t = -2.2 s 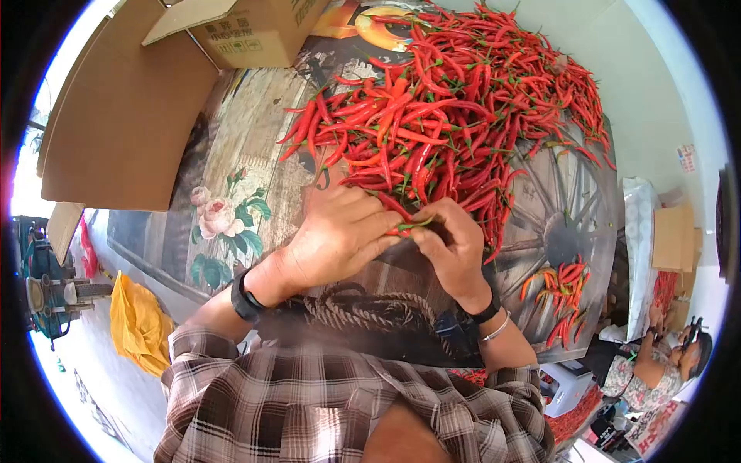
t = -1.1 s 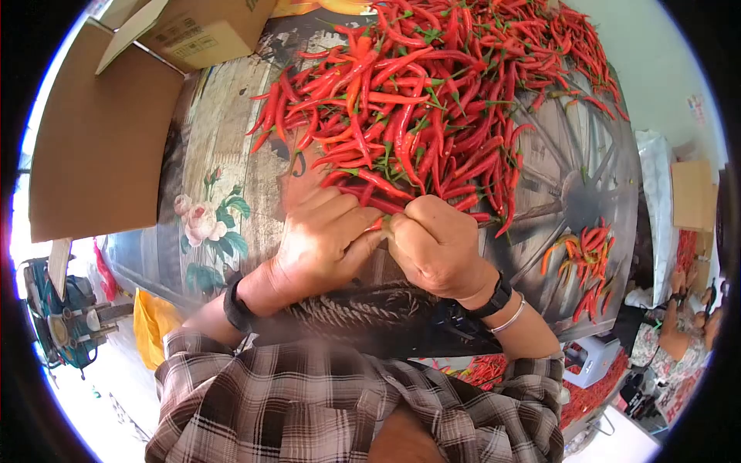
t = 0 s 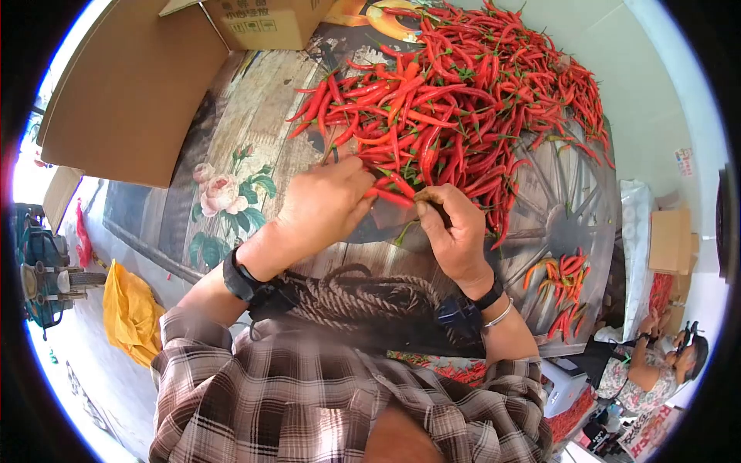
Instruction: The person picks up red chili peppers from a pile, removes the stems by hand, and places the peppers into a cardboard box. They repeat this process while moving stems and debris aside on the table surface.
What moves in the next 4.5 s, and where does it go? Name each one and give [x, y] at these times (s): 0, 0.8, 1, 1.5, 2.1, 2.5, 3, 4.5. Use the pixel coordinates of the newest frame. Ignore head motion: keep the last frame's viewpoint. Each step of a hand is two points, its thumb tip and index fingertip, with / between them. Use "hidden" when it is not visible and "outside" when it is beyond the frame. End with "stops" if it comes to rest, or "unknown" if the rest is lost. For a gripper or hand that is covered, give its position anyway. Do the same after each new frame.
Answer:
bunch of red chili peppers: [388, 194] [390, 204] [396, 206] [402, 211] [398, 213] [398, 213] [398, 230] [362, 179]
left hand: [366, 202]/[372, 183] [379, 214]/[375, 201] [393, 223]/[393, 207] [401, 228]/[394, 221] [399, 227]/[384, 224] [398, 230]/[382, 226] [405, 245]/[403, 232] [382, 180]/[384, 173]
right hand: [423, 207]/[423, 200] [432, 203]/[429, 201] [434, 202]/[428, 206] [446, 197]/[433, 211] [427, 208]/[431, 213] [430, 205]/[426, 205] [417, 216]/[421, 220] [411, 223]/[407, 203]

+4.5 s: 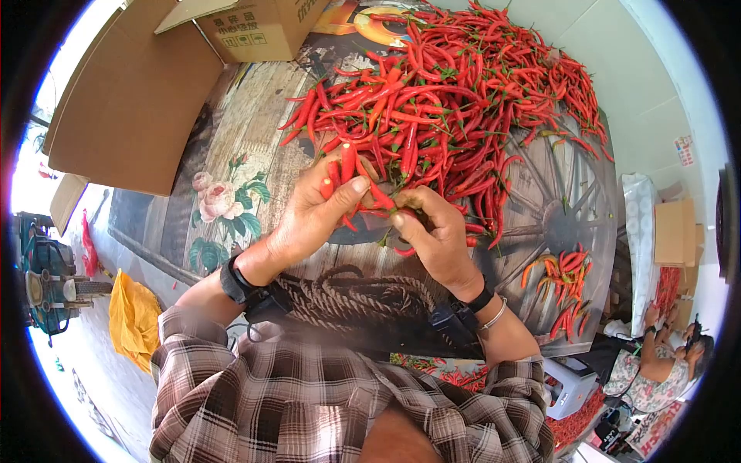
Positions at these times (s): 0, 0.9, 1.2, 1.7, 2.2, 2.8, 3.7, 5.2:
bunch of red chili peppers: [346, 179] [342, 203] [380, 220] [377, 216] [360, 208] [374, 223] [342, 181] [339, 210]
left hand: [364, 180]/[368, 174] [373, 208]/[372, 198] [393, 234]/[387, 215] [379, 223]/[376, 206] [381, 215]/[382, 194] [388, 234]/[385, 211] [360, 188]/[349, 163] [352, 243]/[352, 230]
right hand: [398, 222]/[395, 203] [415, 200]/[416, 205] [427, 191]/[418, 193] [427, 197]/[425, 171] [396, 220]/[402, 202] [399, 225]/[403, 222] [422, 201]/[419, 200] [413, 204]/[400, 198]

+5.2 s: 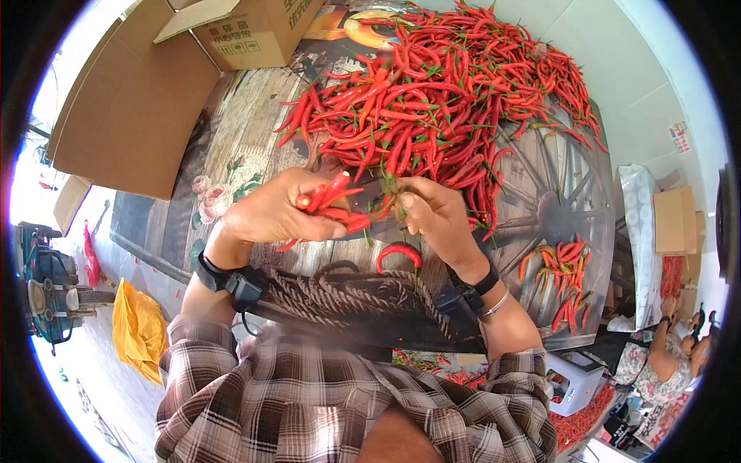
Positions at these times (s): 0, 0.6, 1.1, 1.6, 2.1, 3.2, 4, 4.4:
bunch of red chili peppers: [331, 203] [314, 167] [363, 207] [370, 214] [359, 203] [341, 192] [359, 201] [353, 195]
left hand: [343, 234]/[344, 222] [341, 185]/[336, 186] [371, 225]/[369, 215] [381, 237]/[369, 221] [384, 225]/[379, 221] [350, 214]/[343, 199] [374, 227]/[372, 223] [375, 208]/[375, 203]
right hand: [403, 196]/[391, 192] [411, 191]/[410, 187] [400, 202]/[389, 194] [399, 205]/[396, 208] [407, 198]/[411, 193] [399, 200]/[400, 189] [396, 219]/[400, 223] [427, 181]/[422, 188]

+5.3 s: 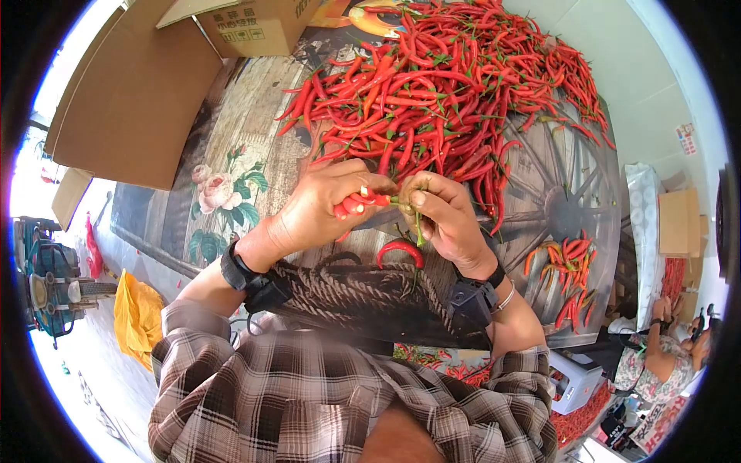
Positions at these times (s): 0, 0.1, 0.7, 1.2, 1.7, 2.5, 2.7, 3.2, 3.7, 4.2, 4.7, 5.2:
bunch of red chili peppers: [359, 204] [357, 202] [364, 194] [362, 191] [365, 186] [201, 76] outside hidden hidden hidden hidden hidden
curved red chili pepper: [401, 244] [401, 244] [401, 244] [401, 244] [401, 244] [401, 244] [401, 244] [401, 244] [409, 275] [363, 205] [368, 204] [383, 233]
left hand: [377, 209]/[388, 188] [377, 208]/[386, 185] [377, 201]/[376, 180] [379, 200]/[382, 180] [383, 199]/[380, 181] [219, 51]/[229, 58] unknown
right hand: [414, 195]/[407, 204] [412, 196]/[406, 205] [404, 207]/[397, 212] [406, 208]/[403, 215] [393, 217]/[398, 226] [398, 208]/[403, 214] [398, 205]/[404, 216] [416, 183]/[414, 201] [443, 165]/[428, 176] [428, 179]/[420, 175] [396, 202]/[384, 191] [392, 208]/[387, 208]

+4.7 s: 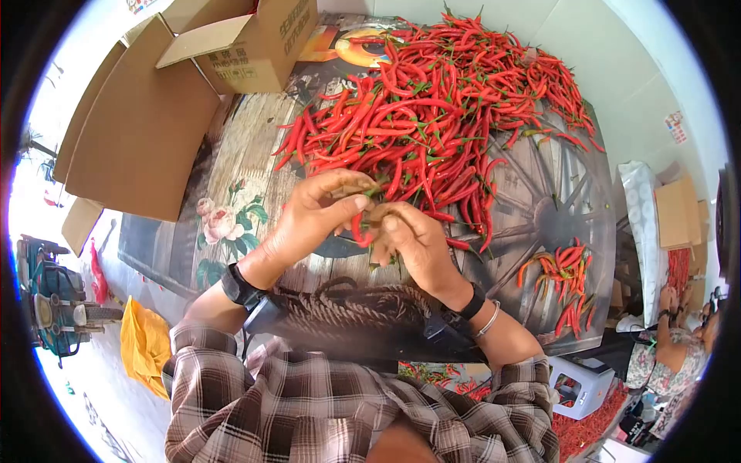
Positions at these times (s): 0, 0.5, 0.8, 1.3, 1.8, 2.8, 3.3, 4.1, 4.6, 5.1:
curved red chili pepper: [359, 231] [375, 258] [391, 266] [389, 250] [406, 264] hidden hidden hidden hidden hidden
long red chili pepper: hidden hidden hidden hidden hidden [394, 210] [390, 253] [383, 262] [396, 266] [385, 274]
left hand: [363, 197]/[369, 189] [379, 233]/[390, 219] [381, 227]/[369, 232] [305, 144]/[308, 130] [300, 151]/[291, 131] [384, 229]/[403, 192] [382, 220]/[390, 206] [373, 213]/[368, 218] [369, 220]/[368, 215] [377, 232]/[376, 222]
right hand: [383, 228]/[373, 219] [379, 234]/[376, 234] [372, 244]/[374, 246] [385, 228]/[374, 228] [384, 230]/[382, 233] [399, 213]/[382, 208] [377, 233]/[386, 248] [369, 247]/[376, 254] [381, 227]/[379, 251] [367, 245]/[365, 252]

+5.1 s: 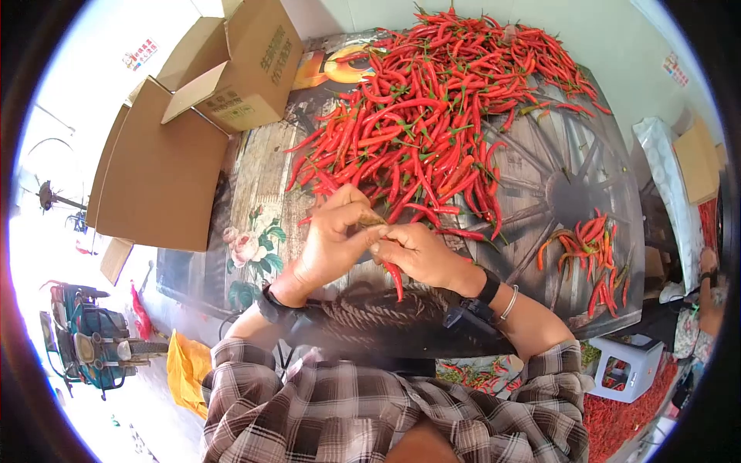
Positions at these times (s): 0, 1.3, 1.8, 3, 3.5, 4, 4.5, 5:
long red chili pepper: [394, 273] [406, 226] [415, 230] [416, 235] [416, 245] [411, 249] [413, 241] [417, 245]
orange-red chili pepper: hidden hidden [328, 171] [460, 154] [552, 241] stops
slender red chili pepper: hidden hidden hidden [451, 158] [397, 149] [395, 196] [397, 202] [399, 213]
left hand: [379, 234]/[376, 225] [331, 200]/[341, 177] [333, 187]/[333, 188] [478, 180]/[474, 176] [430, 155]/[443, 167] [400, 202]/[409, 201] [377, 235]/[374, 231] [342, 214]/[342, 217]
right hand: [374, 248]/[375, 255] [413, 188]/[396, 200] [396, 218]/[396, 213] [395, 214]/[397, 222] [399, 210]/[395, 219] [388, 223]/[387, 222] [396, 210]/[388, 206] [406, 199]/[405, 208]

